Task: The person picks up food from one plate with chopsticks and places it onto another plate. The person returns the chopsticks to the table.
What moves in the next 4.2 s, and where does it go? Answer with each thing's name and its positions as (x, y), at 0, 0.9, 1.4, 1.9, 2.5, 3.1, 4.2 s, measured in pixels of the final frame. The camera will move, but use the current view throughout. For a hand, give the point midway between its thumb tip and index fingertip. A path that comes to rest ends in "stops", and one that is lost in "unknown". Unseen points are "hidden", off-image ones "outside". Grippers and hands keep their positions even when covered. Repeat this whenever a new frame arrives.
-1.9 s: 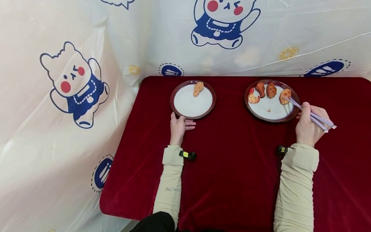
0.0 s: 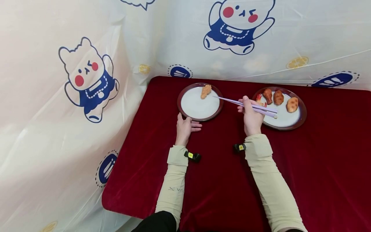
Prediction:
pair of lavender chopsticks: (246, 106) (230, 102) (226, 101) (226, 101) (232, 109) (236, 113) (237, 114)
pale breaded chicken drumstick: (206, 92) (206, 92) (206, 91) (205, 92) (207, 98) (211, 101) (211, 102)
right hand: (237, 97) (223, 94) (217, 93) (218, 94) (224, 101) (228, 105) (229, 106)

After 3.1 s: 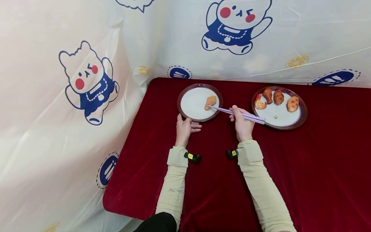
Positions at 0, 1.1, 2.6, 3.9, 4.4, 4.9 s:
pair of lavender chopsticks: (235, 113) (236, 114) (238, 114) (241, 113) (256, 112) (284, 117)
pale breaded chicken drumstick: (210, 102) (211, 102) (211, 101) (212, 97) (225, 94) (250, 94)
right hand: (227, 106) (228, 106) (230, 106) (233, 105) (249, 104) (279, 108)

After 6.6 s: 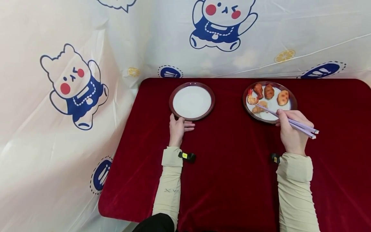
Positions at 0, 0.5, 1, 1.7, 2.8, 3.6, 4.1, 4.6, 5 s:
pair of lavender chopsticks: (286, 119) (299, 120) (294, 121) (297, 121) (246, 136) (227, 154) stops
pale breaded chicken drumstick: (260, 107) (268, 108) stops
right hand: (274, 110) (288, 109) (282, 111) (286, 112) (230, 132) (221, 156) (219, 155) (221, 156) (223, 158)

